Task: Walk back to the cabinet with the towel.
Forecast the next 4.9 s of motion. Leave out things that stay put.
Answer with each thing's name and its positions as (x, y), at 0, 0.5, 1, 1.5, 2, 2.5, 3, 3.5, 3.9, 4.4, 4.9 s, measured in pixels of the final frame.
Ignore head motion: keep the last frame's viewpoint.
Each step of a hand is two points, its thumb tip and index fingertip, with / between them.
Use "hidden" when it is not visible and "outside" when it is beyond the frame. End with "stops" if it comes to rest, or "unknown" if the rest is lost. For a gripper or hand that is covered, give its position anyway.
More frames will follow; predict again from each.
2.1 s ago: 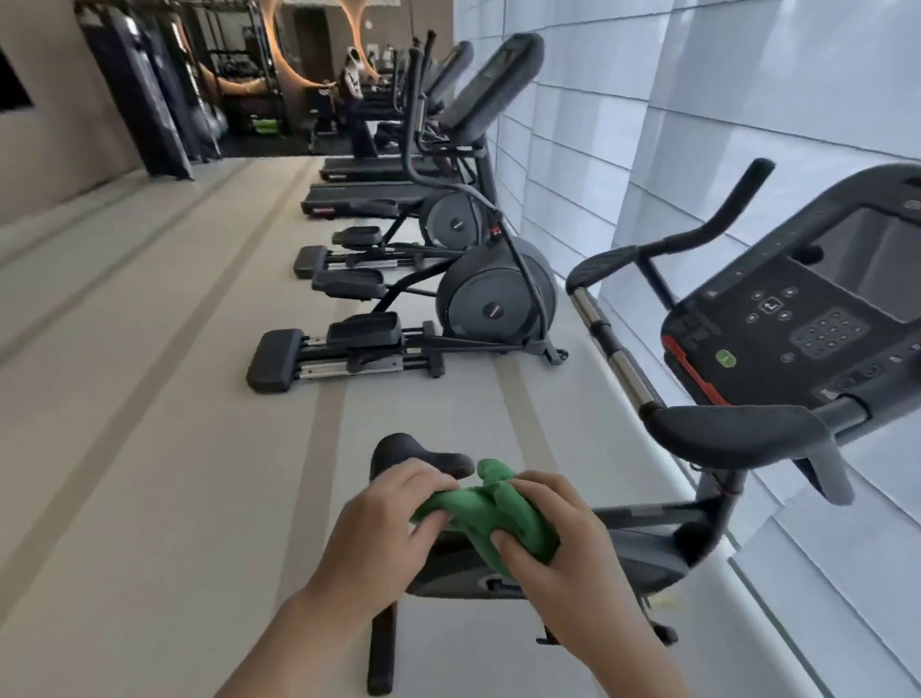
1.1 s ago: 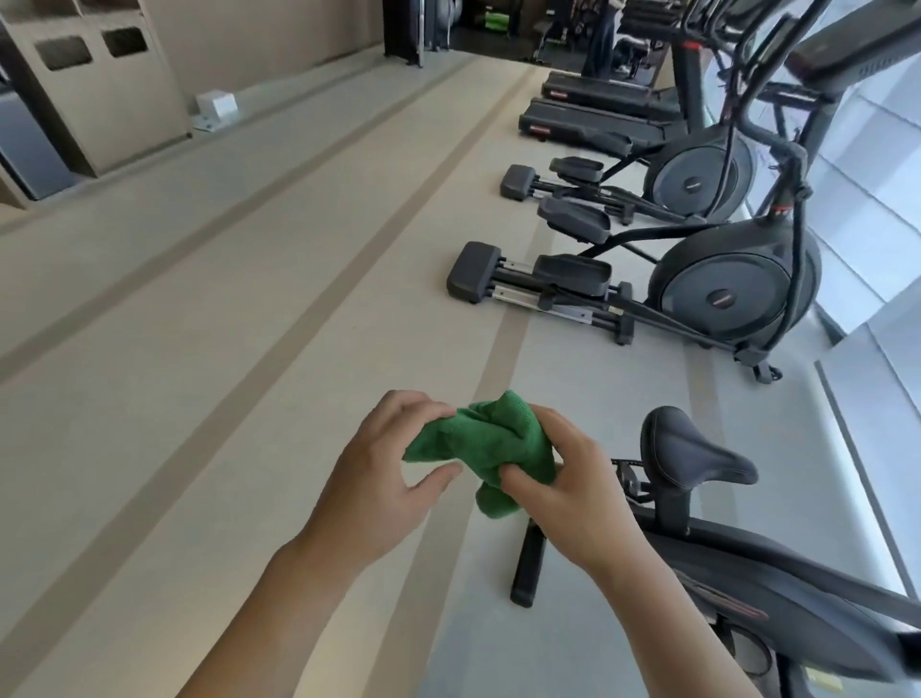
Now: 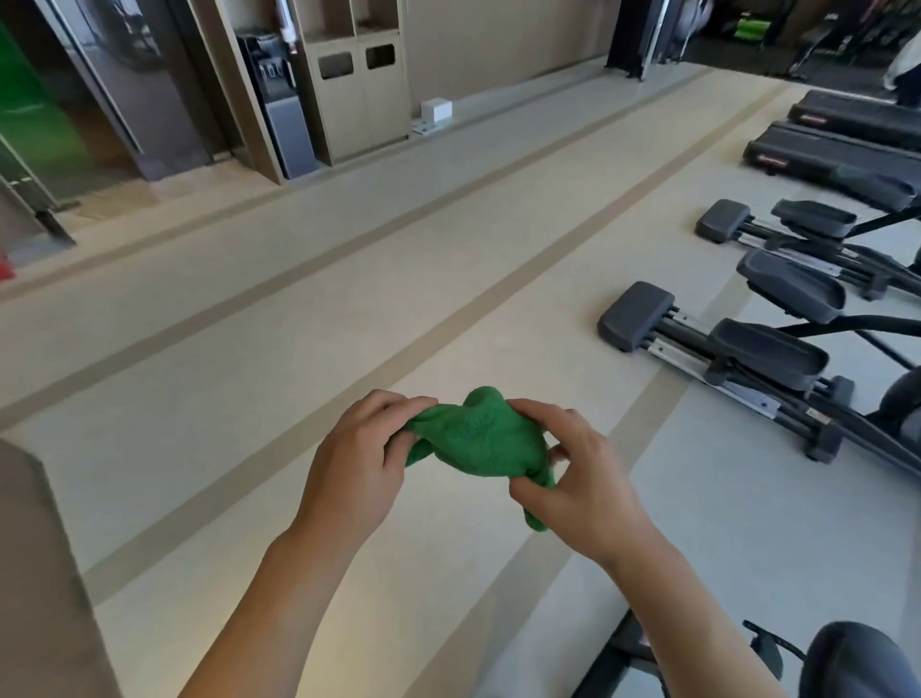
green towel: (484, 438) (453, 371) (358, 268) (317, 226) (335, 178) (342, 152) (302, 124) (280, 106) (281, 106) (312, 83) (312, 76)
left hand: (402, 433)/(435, 403) (387, 375)/(408, 355) (315, 284)/(325, 270) (291, 247)/(290, 238) (309, 183)/(309, 177) (318, 142)/(321, 135) (284, 127)/(282, 122) (283, 110)/(273, 92) (270, 97)/(274, 90) (303, 78)/(310, 72) (309, 65)/(303, 58)
right hand: (520, 481)/(505, 408) (507, 375)/(498, 355) (390, 265)/(384, 259) (328, 232)/(320, 218) (369, 182)/(362, 167) (383, 150)/(374, 142) (317, 104)/(309, 100) (287, 89)/(279, 86) (288, 93)/(283, 90) (307, 71)/(305, 62) (308, 59)/(306, 58)

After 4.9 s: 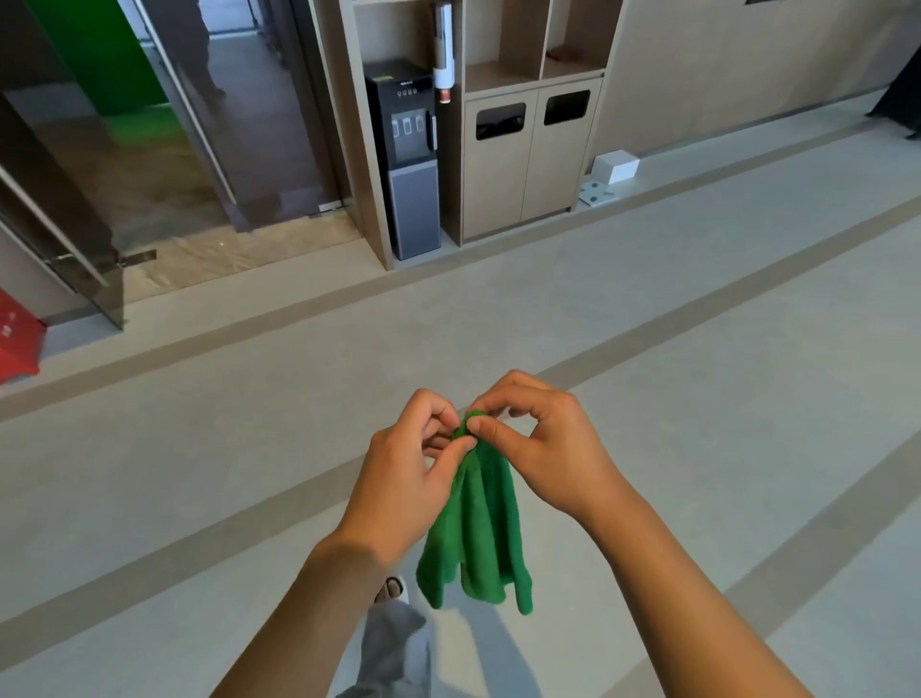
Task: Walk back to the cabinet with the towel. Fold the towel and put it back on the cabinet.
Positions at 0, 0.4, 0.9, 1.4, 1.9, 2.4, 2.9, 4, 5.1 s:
green towel: (475, 521) (418, 320) (435, 253) (520, 177) (519, 150) (491, 126) (459, 100) (495, 60) (412, 17)
left hand: (469, 438)/(455, 430) (411, 312)/(412, 302) (399, 264)/(402, 259) (455, 179)/(460, 174) (467, 137)/(471, 134) (464, 113)/(467, 109) (461, 85)/(466, 75) (473, 44)/(480, 36) (379, 5)/outside
right hand: (473, 419)/(469, 418) (430, 271)/(424, 270) (481, 196)/(477, 195) (573, 138)/(572, 139) (574, 122)/(573, 121) (510, 95)/(509, 95) (467, 83)/(465, 79) (490, 54)/(480, 34) (441, 6)/(439, 4)

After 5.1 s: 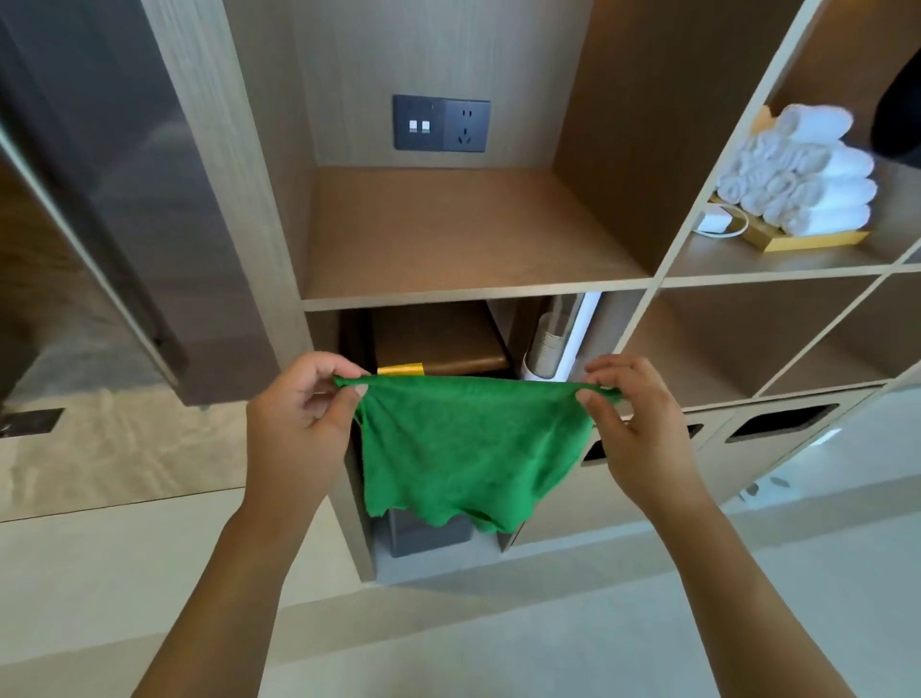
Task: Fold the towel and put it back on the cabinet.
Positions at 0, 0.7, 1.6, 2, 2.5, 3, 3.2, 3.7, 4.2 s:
green towel: (468, 446) (503, 269) (491, 281) (485, 287) (472, 276) (479, 245) (475, 239) (477, 218) (479, 223)
left hand: (355, 386)/(361, 376) (398, 221)/(395, 214) (436, 233)/(435, 224) (450, 250)/(435, 229) (430, 201)/(417, 190) (467, 244)/(462, 223) (457, 238)/(457, 217) (473, 251)/(468, 242) (420, 247)/(426, 244)
right hand: (588, 394)/(582, 392) (582, 210)/(564, 206) (538, 227)/(523, 226) (509, 257)/(497, 231) (483, 211)/(475, 195) (501, 247)/(485, 224) (495, 239)/(479, 217) (500, 251)/(492, 242) (547, 240)/(534, 235)

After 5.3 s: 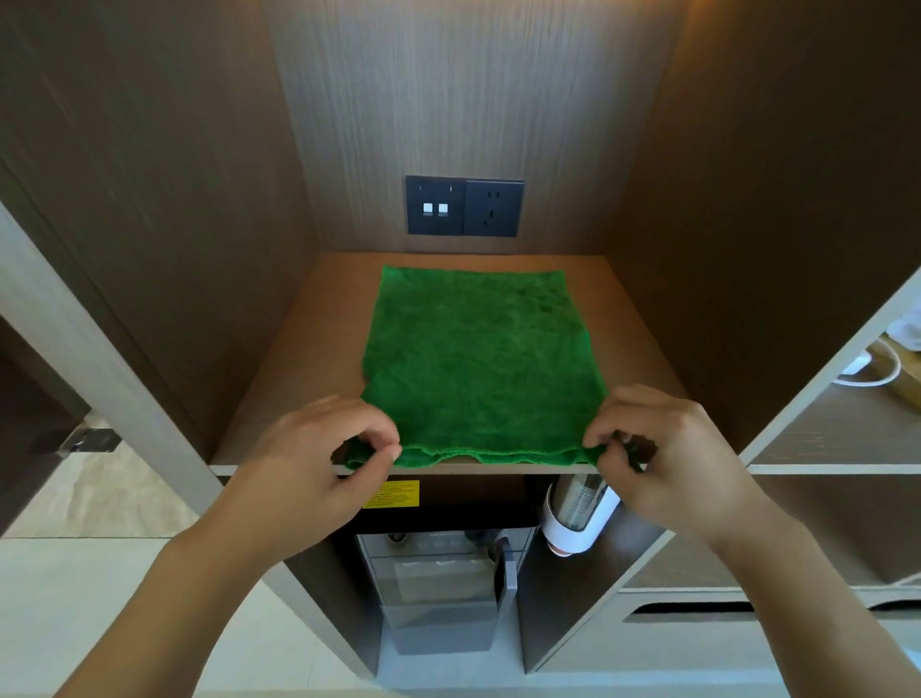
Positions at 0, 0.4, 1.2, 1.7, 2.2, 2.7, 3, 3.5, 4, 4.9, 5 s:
green towel: (481, 363) (479, 362) (471, 408) (460, 413) (459, 439) (464, 427) (464, 434) (465, 436) (462, 432) (464, 398) (471, 392)
left hand: (391, 446)/(395, 449) (466, 367)/(454, 325) (478, 414)/(464, 361) (470, 473)/(453, 380) (444, 429)/(440, 374) (465, 404)/(453, 353) (455, 449)/(449, 378) (421, 472)/(432, 438) (412, 474)/(428, 426) (356, 305)/(371, 269) (361, 314)/(377, 267)
right hand: (612, 439)/(592, 445) (492, 353)/(498, 314) (500, 412)/(489, 377) (496, 485)/(498, 389) (499, 426)/(494, 370) (490, 412)/(495, 350) (517, 460)/(513, 383) (526, 465)/(528, 425) (542, 472)/(532, 413) (615, 311)/(588, 291) (602, 330)/(568, 288)

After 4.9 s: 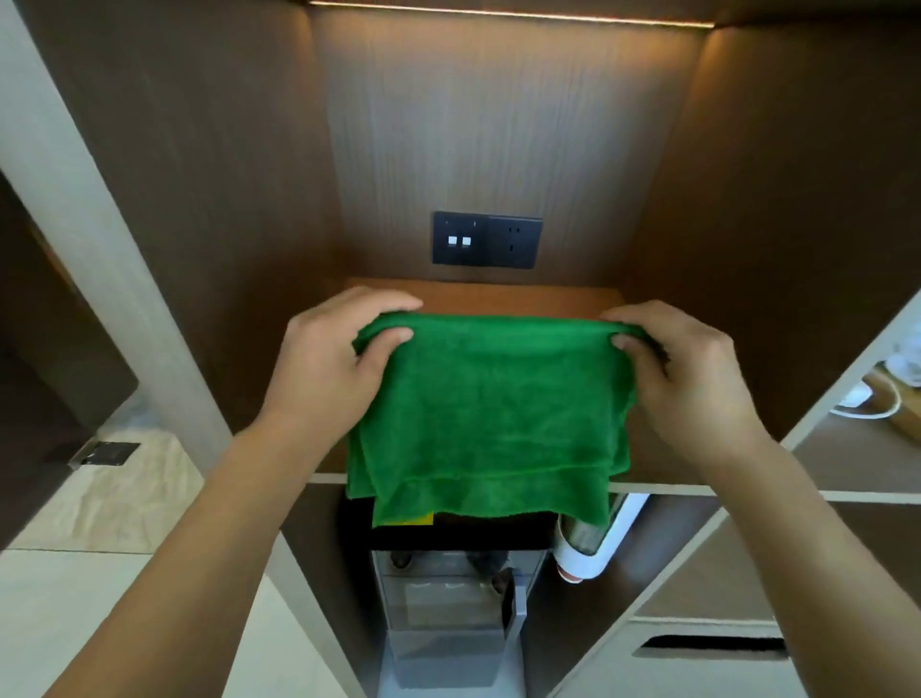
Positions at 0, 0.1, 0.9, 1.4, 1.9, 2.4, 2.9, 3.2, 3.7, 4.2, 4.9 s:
green towel: (492, 414) (495, 411) (491, 416) (479, 419) (480, 436) (496, 452) (522, 465) (522, 439) (521, 427) (553, 369) (578, 312)
left hand: (398, 327)/(414, 295) (396, 336)/(413, 294) (433, 390)/(445, 391) (460, 416)/(460, 379) (454, 432)/(461, 406) (453, 485)/(461, 439) (460, 429)/(472, 402) (458, 367)/(464, 330) (491, 472)/(505, 456) (519, 421)/(525, 385) (550, 365)/(552, 326)
right hand: (631, 340)/(606, 321) (617, 357)/(586, 318) (577, 422)/(553, 406) (505, 413)/(493, 378) (514, 424)/(498, 402) (536, 490)/(522, 432) (590, 435)/(584, 408) (575, 382)/(575, 354) (546, 473)/(522, 450) (570, 416)/(565, 379) (553, 371)/(576, 333)

